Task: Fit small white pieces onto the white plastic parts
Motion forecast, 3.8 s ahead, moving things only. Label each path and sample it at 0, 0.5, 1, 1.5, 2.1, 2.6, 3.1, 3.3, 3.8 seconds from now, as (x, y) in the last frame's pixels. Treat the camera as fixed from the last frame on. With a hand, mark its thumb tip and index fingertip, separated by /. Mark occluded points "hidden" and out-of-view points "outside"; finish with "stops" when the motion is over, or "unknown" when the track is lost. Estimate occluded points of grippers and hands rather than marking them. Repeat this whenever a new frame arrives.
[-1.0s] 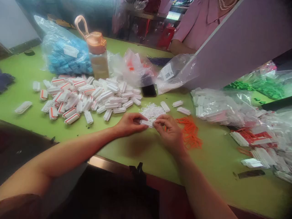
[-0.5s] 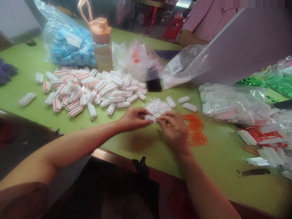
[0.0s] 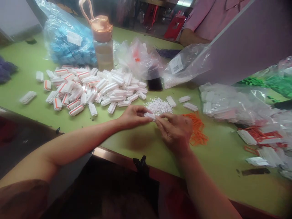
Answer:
white rectangular plastic part: (150, 116) (144, 103) (146, 107) (147, 112) (145, 107) (145, 107) (144, 106) (146, 108) (148, 114)
left hand: (153, 120)/(152, 115) (146, 108)/(144, 102) (147, 111)/(146, 108) (150, 116)/(149, 112) (148, 111)/(146, 107) (148, 111)/(146, 106) (147, 110)/(145, 106) (147, 111)/(146, 107) (150, 120)/(150, 114)
right hand: (157, 121)/(155, 117) (143, 123)/(143, 122) (157, 109)/(156, 111) (154, 112)/(152, 111) (162, 113)/(159, 110) (154, 118)/(154, 121) (154, 120)/(153, 122) (155, 121)/(155, 123) (155, 114)/(154, 116)

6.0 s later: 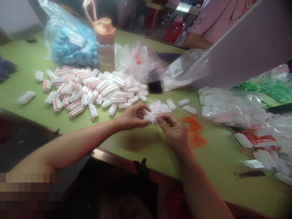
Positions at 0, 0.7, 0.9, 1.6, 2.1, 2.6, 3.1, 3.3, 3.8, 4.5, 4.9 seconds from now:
white rectangular plastic part: (150, 118) (150, 119) (148, 118) (147, 111) (150, 120) (150, 118) (145, 106) (146, 107) (149, 117) (148, 117) (148, 113)
left hand: (151, 123)/(150, 112) (152, 123)/(149, 113) (151, 121)/(147, 112) (149, 116)/(144, 108) (152, 125)/(151, 115) (152, 123)/(150, 113) (149, 111)/(145, 103) (149, 113)/(145, 104) (151, 122)/(150, 111) (150, 121)/(149, 111) (150, 119)/(149, 109)
right hand: (157, 118)/(157, 120) (151, 121)/(148, 119) (149, 122)/(145, 116) (156, 129)/(155, 132) (154, 118)/(154, 120) (151, 120)/(148, 118) (154, 119)/(154, 119) (151, 119)/(151, 120) (156, 116)/(154, 117) (151, 121)/(147, 116) (154, 119)/(150, 112)

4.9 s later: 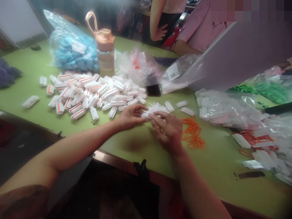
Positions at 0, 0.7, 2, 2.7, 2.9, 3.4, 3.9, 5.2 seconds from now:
white rectangular plastic part: (147, 115) (143, 110) (148, 115) (148, 115) (148, 116) (146, 112) (146, 111) (147, 114)
left hand: (149, 120)/(147, 111) (146, 113)/(144, 108) (150, 119)/(148, 114) (149, 119)/(148, 114) (150, 120)/(148, 115) (147, 116)/(146, 110) (147, 115)/(145, 109) (148, 118)/(147, 113)
right hand: (153, 120)/(148, 114) (161, 123)/(161, 126) (156, 116)/(154, 118) (158, 117)/(156, 118) (157, 118)/(155, 118) (157, 118)/(152, 114) (164, 127)/(164, 129) (158, 119)/(153, 115)

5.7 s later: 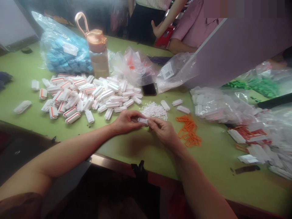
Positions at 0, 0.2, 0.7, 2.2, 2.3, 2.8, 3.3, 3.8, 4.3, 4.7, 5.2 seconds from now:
white rectangular plastic part: (165, 105) (165, 105) (165, 105) (165, 105) (165, 105) (155, 114) (148, 117) (142, 117) (142, 117) (143, 120) (143, 120)
left hand: (146, 125)/(146, 120) (147, 125)/(147, 120) (148, 127)/(148, 121) (146, 128)/(146, 121) (147, 129)/(146, 121) (146, 123)/(145, 104) (146, 122)/(145, 114) (143, 120)/(143, 114) (142, 121)/(142, 115) (143, 124)/(144, 118) (143, 124)/(144, 119)
right hand: (147, 120)/(143, 120) (148, 119)/(146, 126) (154, 115)/(146, 127) (155, 89)/(154, 92) (165, 99)/(165, 98) (158, 108)/(151, 110) (150, 120)/(148, 114) (165, 119)/(163, 121) (159, 118)/(158, 121) (151, 118)/(150, 120) (151, 120)/(147, 120)

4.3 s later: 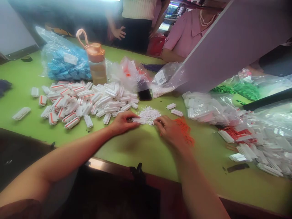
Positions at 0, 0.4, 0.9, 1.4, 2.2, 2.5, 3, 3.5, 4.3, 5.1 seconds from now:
right hand: (154, 122)/(154, 125) (147, 122)/(147, 124) (147, 124)/(144, 124) (164, 119)/(163, 122) (161, 125)/(160, 126) (160, 124)/(158, 125) (148, 124)/(148, 125) (145, 124)/(145, 124) (146, 127)/(142, 125) (151, 124)/(151, 126)

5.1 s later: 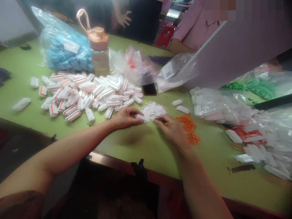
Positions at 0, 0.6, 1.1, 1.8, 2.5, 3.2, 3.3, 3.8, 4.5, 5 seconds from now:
left hand: (144, 121)/(143, 116) (144, 125)/(144, 119) (144, 122)/(143, 117) (144, 120)/(143, 115) (145, 125)/(145, 119) (144, 123)/(144, 118) (144, 122)/(143, 117) (142, 116)/(141, 111) (143, 117)/(141, 112) (144, 120)/(142, 115)
right hand: (155, 120)/(155, 122) (150, 120)/(148, 121) (147, 123)/(145, 120) (154, 120)/(154, 123) (149, 119)/(148, 120) (148, 119)/(145, 119) (146, 121)/(143, 118) (155, 118)/(152, 118) (158, 123)/(156, 124) (159, 118)/(158, 120)

